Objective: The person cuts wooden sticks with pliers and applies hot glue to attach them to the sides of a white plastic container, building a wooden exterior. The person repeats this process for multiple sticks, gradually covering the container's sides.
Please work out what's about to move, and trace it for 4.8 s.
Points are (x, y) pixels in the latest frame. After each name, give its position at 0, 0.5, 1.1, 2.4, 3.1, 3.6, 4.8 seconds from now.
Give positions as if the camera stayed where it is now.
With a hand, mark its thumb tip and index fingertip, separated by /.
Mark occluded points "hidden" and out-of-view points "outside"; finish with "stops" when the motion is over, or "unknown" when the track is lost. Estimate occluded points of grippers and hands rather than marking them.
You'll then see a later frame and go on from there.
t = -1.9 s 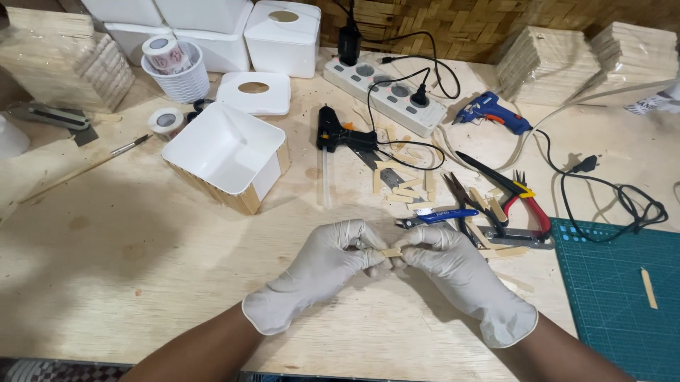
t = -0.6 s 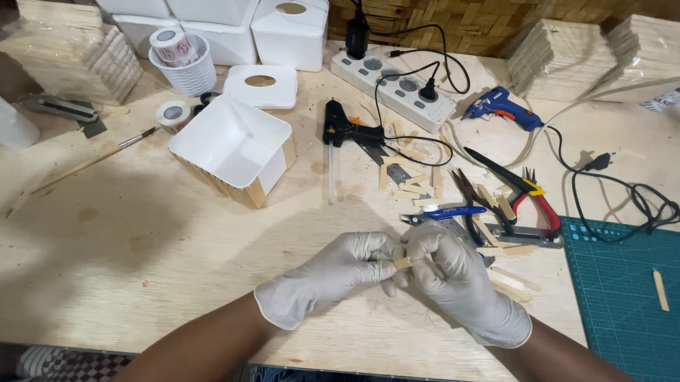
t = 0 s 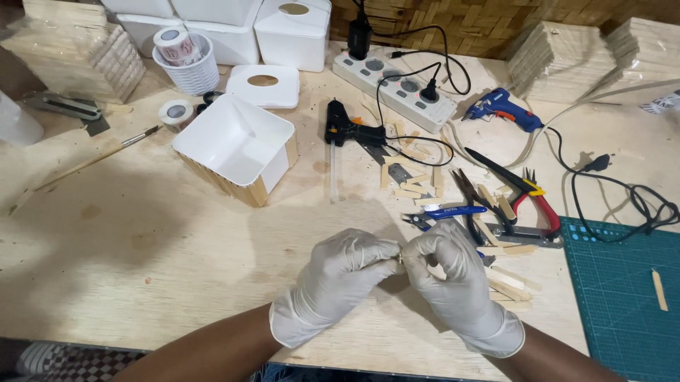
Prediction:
short wooden stick: (401, 258) (403, 261) (403, 249) (388, 235) (348, 194) (358, 203) (337, 154)
black hot glue gun: (350, 128) (350, 128) (350, 128) (350, 128) (350, 128) (350, 128) (381, 89)
left hand: (399, 264)/(396, 251) (397, 263)/(394, 250) (405, 257)/(400, 241) (381, 224)/(378, 213) (351, 201)/(363, 204) (362, 209)/(367, 204) (341, 176)/(350, 175)
right hand: (409, 249)/(410, 265) (415, 261)/(407, 263) (403, 247)/(402, 250) (401, 249)/(409, 249) (420, 215)/(425, 212) (371, 200)/(373, 190) (385, 125)/(396, 109)

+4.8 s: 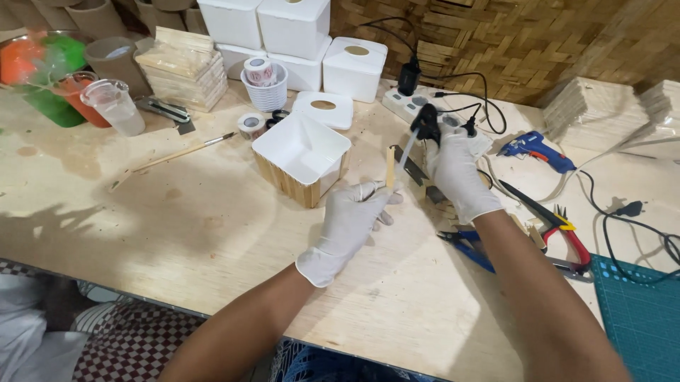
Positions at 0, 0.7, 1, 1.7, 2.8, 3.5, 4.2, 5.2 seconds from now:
short wooden stick: (390, 169) (397, 192) (395, 189) (397, 191) (397, 190) (396, 190) (394, 191) (285, 203)
black hot glue gun: (427, 124) (443, 202) (438, 203) (438, 205) (438, 204) (436, 203) (429, 211) (395, 159)
left hand: (391, 187)/(398, 188) (399, 208)/(403, 216) (395, 206)/(399, 208) (396, 211)/(399, 211) (399, 210)/(400, 207) (396, 211)/(398, 207) (394, 211)/(391, 204) (289, 230)/(298, 219)
right hand: (426, 155)/(437, 142) (428, 216)/(432, 226) (429, 216)/(436, 232) (430, 220)/(437, 237) (431, 217)/(438, 234) (425, 214)/(430, 232) (418, 221)/(426, 214) (399, 174)/(414, 163)

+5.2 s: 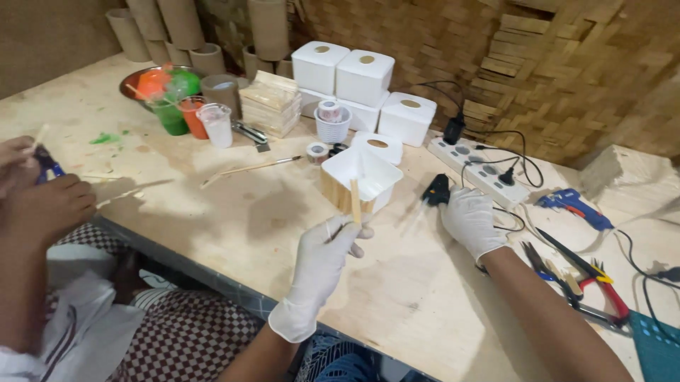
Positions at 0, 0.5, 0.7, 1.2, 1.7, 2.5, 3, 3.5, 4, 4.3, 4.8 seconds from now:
short wooden stick: (355, 203) (379, 260) (404, 294) (443, 329) (503, 279) (460, 240) (445, 239) (444, 242) (442, 246) stops
white container partly covered with wooden sticks: (362, 180) (362, 180) (362, 180) (362, 180) (364, 179) (447, 208) (443, 216) (443, 218) (440, 220) stops
left hand: (356, 225)/(363, 218) (383, 275)/(381, 266) (411, 309)/(406, 306) (445, 344)/(439, 340) (384, 207)/(381, 181) (458, 253)/(452, 234) (453, 256)/(447, 239) (451, 246)/(448, 238) (435, 245)/(438, 245) (425, 249)/(429, 250) (426, 246)/(430, 251)
right hand: (441, 204)/(456, 196) (402, 262)/(397, 271) (418, 296)/(408, 327) (445, 345)/(441, 357) (506, 296)/(502, 305) (476, 244)/(478, 251) (460, 242)/(465, 247) (458, 251)/(460, 251) (456, 250)/(463, 251) (453, 250)/(461, 253) (451, 246)/(462, 253)

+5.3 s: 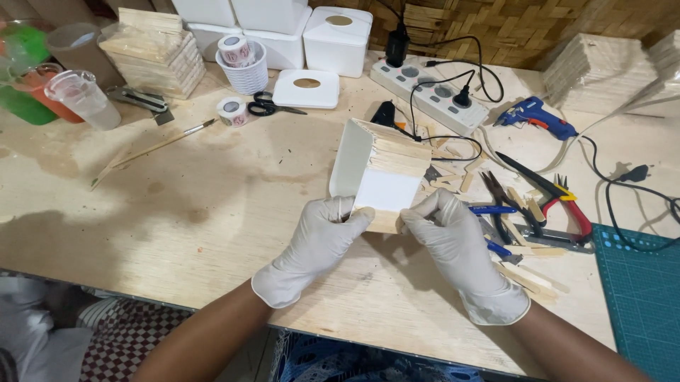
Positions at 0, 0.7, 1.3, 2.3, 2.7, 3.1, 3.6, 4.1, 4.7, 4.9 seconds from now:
white container partly covered with wooden sticks: (380, 175) (383, 172) (384, 177) (381, 179) (320, 170) (273, 136) (274, 133) (277, 131) (272, 129) (272, 129)
left hand: (374, 208)/(380, 209) (378, 203)/(385, 201) (368, 213)/(377, 199) (374, 218)/(371, 209) (337, 202)/(344, 194) (270, 175)/(261, 180) (278, 186)/(278, 151) (268, 155)/(270, 127) (390, 206)/(381, 210) (419, 218)/(424, 209)
right hand: (393, 210)/(406, 219) (396, 209)/(414, 212) (392, 224)/(421, 224) (381, 221)/(405, 224) (390, 234)/(400, 239) (390, 245)/(403, 252) (380, 274)/(394, 281) (398, 264)/(410, 276) (535, 152)/(531, 155) (557, 150)/(550, 153)

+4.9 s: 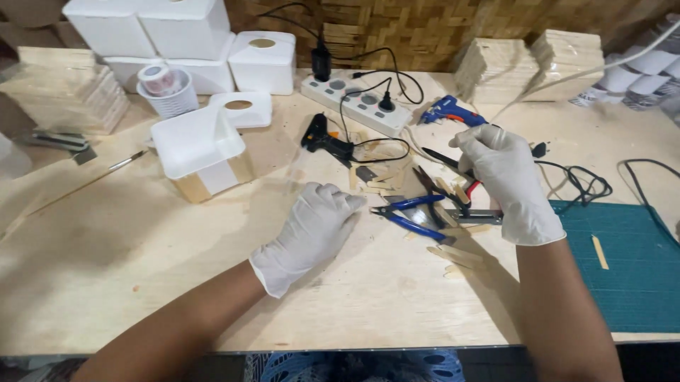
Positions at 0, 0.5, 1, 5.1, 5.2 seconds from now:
long wooden craft stick: hidden hidden hidden (211, 100) (273, 164)
left hand: (356, 218)/(360, 209) (386, 250)/(393, 219) (442, 287)/(445, 253) (182, 120)/(176, 111) (245, 172)/(243, 160)
right hand: (462, 139)/(458, 142) (446, 158)/(446, 151) (447, 171)/(445, 165) unknown

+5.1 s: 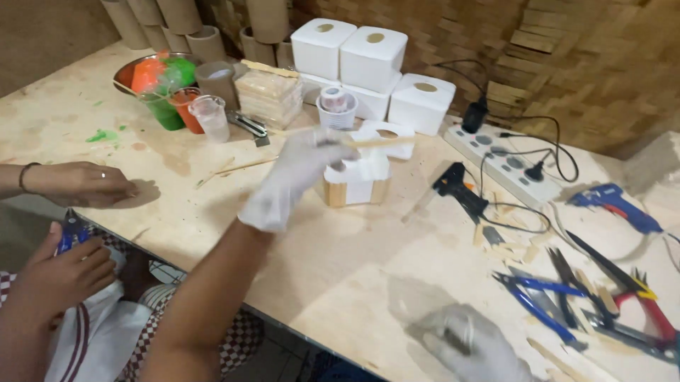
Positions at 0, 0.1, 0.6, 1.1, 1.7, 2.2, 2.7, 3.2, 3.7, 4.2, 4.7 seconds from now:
white container partly covered with wooden sticks: (356, 178) (356, 178) (356, 178) (356, 178) (351, 170) (439, 233) (483, 247) (476, 247) (482, 254) stops
long wooden craft stick: (380, 141) (416, 213) (452, 302) (460, 318) (488, 277) (520, 299) (534, 264) (506, 265) (496, 272) stops
left hand: (352, 152)/(349, 143) (389, 212)/(389, 200) (423, 317)/(426, 301) (441, 356)/(437, 332) (357, 194)/(354, 184) (438, 229)/(412, 203) (472, 246)/(462, 210) (468, 257)/(472, 221) (469, 277)/(475, 227) (474, 271)/(475, 227) (483, 268)/(486, 234)

